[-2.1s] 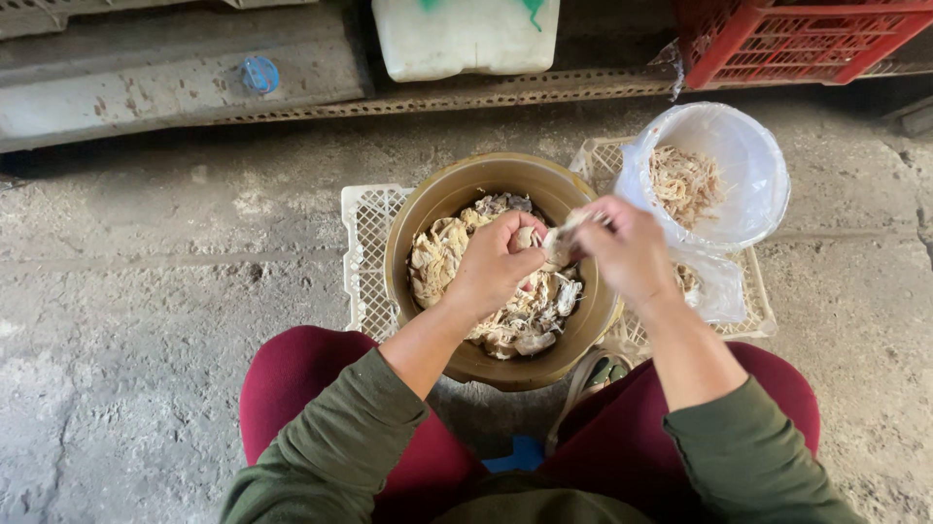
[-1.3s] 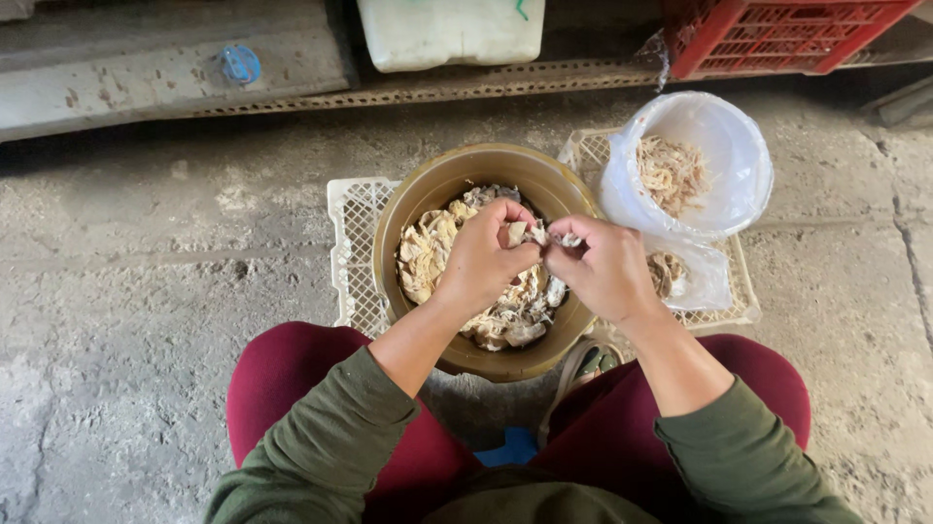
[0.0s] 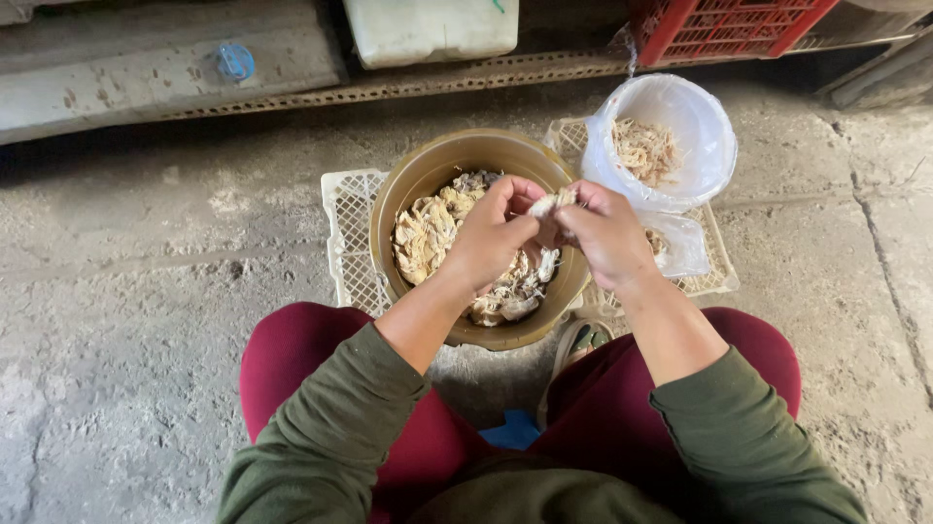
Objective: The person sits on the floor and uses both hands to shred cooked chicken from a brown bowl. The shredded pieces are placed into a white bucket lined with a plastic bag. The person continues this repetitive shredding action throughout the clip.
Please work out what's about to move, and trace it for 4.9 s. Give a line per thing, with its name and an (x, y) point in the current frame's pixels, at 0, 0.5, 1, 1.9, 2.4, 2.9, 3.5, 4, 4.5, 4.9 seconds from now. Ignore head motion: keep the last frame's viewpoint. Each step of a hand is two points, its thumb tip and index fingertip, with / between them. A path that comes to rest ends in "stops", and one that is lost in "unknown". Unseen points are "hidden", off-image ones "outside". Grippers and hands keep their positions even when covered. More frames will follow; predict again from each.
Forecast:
piece of cooked chicken: (548, 205) (542, 204) (535, 199) (540, 201) (547, 199) (538, 199) (539, 212) (539, 207) (515, 207) (523, 207)
handful of chicken shreds: hidden hidden hidden hidden hidden (568, 192) (574, 213) (570, 200) (577, 209) (570, 203)
right hand: (560, 209)/(555, 204) (553, 217)/(547, 208) (561, 194)/(554, 187) (553, 208)/(549, 201) (555, 217)/(553, 197) (559, 207)/(552, 193) (548, 229)/(548, 216) (554, 219)/(560, 204) (585, 205)/(580, 191) (564, 210)/(556, 196)

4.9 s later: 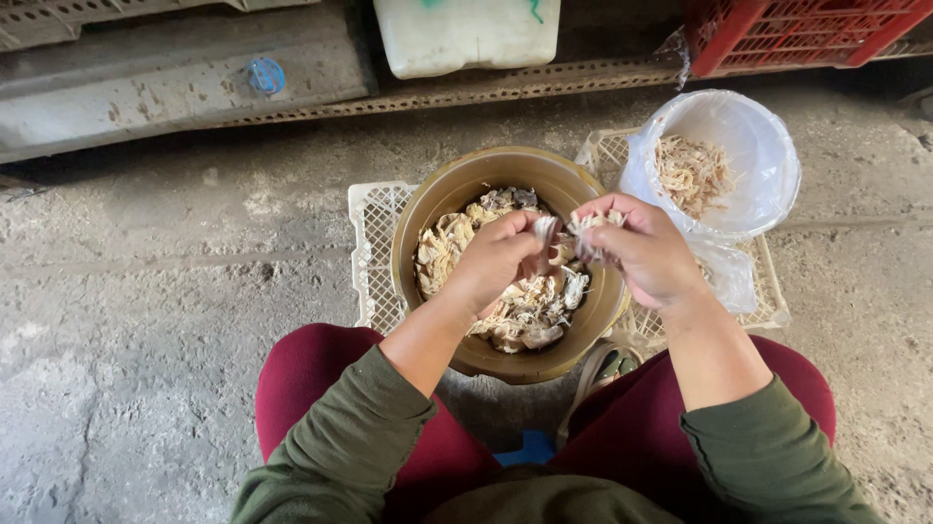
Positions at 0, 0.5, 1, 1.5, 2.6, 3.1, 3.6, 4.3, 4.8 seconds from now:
piece of cooked chicken: (544, 227) (559, 235) (558, 228) (558, 231) (558, 229) (545, 229) (562, 233) (552, 235) (553, 238)
handful of chicken shreds: (595, 226) (592, 237) (596, 232) (598, 211) (596, 235) (632, 207) (601, 244) (622, 212) (594, 224)
left hand: (541, 238)/(555, 227) (546, 250)/(553, 236) (558, 241)/(557, 233) (562, 238)/(562, 236) (553, 239)/(554, 234) (547, 238)/(550, 231) (562, 243)/(562, 232) (560, 241)/(558, 242) (561, 250)/(561, 246)
right hand: (587, 234)/(580, 217) (561, 247)/(556, 237) (574, 241)/(566, 233) (586, 219)/(583, 219) (573, 246)/(571, 244) (624, 206)/(613, 200) (579, 251)/(576, 247) (622, 209)/(614, 209) (594, 228)/(592, 221)

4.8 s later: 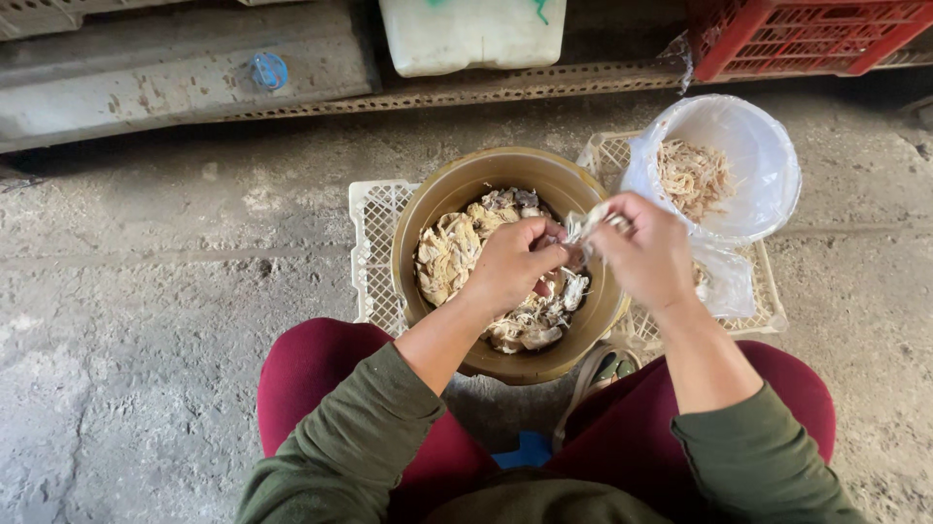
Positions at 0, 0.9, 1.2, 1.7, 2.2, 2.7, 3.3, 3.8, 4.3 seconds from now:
piece of cooked chicken: (557, 237) (550, 236) (548, 241) (565, 233) (572, 239) (568, 223) (573, 233) (578, 232) (583, 233)
handful of chicken shreds: (598, 224) (633, 213) (742, 156) hidden hidden hidden hidden hidden hidden
left hand: (565, 250)/(565, 245) (545, 230)/(557, 227) (549, 244)/(561, 227) (558, 239)/(557, 232) (564, 239)/(555, 230) (561, 229)/(550, 222) (566, 240)/(565, 239) stops
right hand: (598, 228)/(596, 221) (620, 225)/(626, 204) (748, 159)/(794, 114) (573, 245)/(573, 233) (603, 220)/(605, 213) (582, 239)/(572, 236) (584, 252)/(581, 241) (589, 248)/(591, 238) (588, 239)/(594, 229)

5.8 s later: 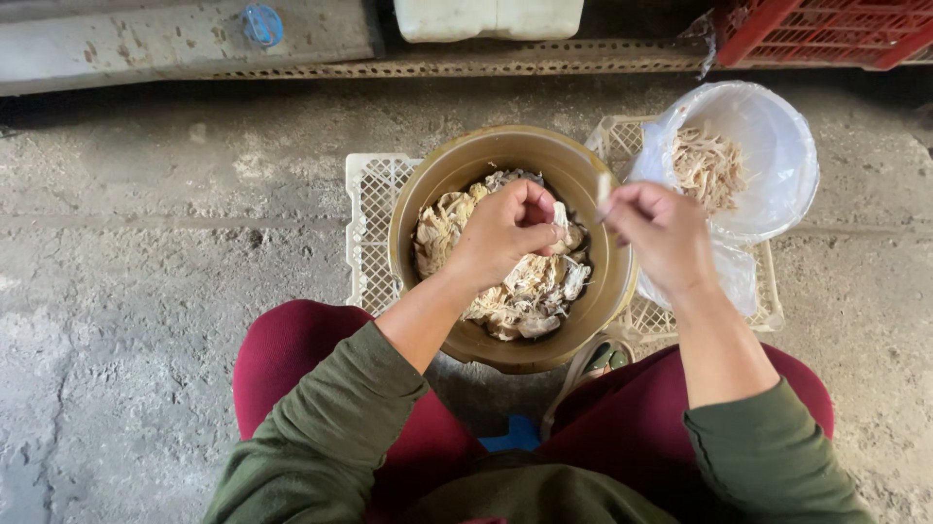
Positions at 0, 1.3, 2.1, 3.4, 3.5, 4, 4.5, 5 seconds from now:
chunk of white chicken meat: hidden (558, 221) (573, 214) (542, 208) (546, 214) (564, 221) stops
left hand: (559, 229)/(549, 214) (556, 233)/(556, 207) (564, 216)/(570, 206) (548, 207)/(542, 195) (553, 219)/(552, 208) (563, 235)/(565, 226) (568, 233)/(569, 220) (572, 234)/(567, 212)
right hand: (606, 203)/(602, 203) (571, 244)/(572, 220) (590, 225)/(588, 204) (607, 210)/(611, 202) (615, 205)/(613, 196) (582, 239)/(581, 217) (585, 237)/(583, 222) (592, 226)/(590, 218)

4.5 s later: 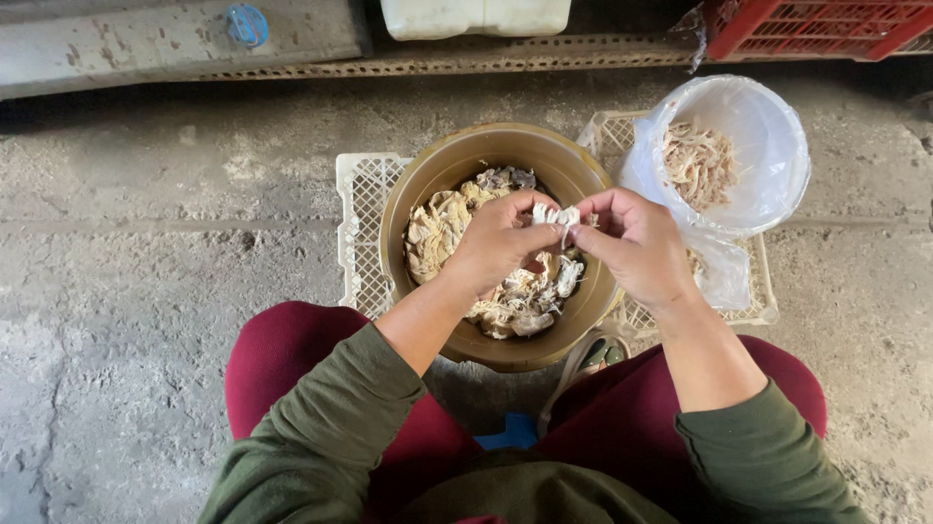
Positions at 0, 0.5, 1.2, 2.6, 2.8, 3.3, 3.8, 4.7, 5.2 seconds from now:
right hand: (577, 234)/(575, 219) (583, 223)/(581, 215) (572, 240)/(584, 224) (569, 237)/(576, 224) (601, 202)/(601, 192) (570, 228)/(569, 209) (569, 234)/(567, 212) (574, 232)/(570, 222) (572, 234)/(563, 229)

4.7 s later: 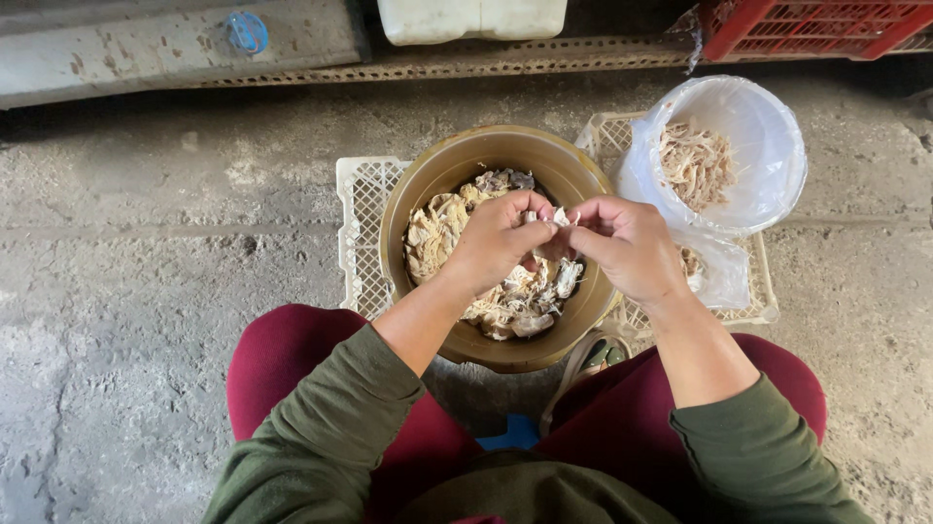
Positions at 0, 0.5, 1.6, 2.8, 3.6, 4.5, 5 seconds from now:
left hand: (550, 228)/(550, 227) (555, 221)/(551, 218) (553, 236)/(556, 211) (549, 232)/(556, 211) (561, 228)/(561, 212) (542, 236)/(540, 210) (558, 235)/(551, 219)

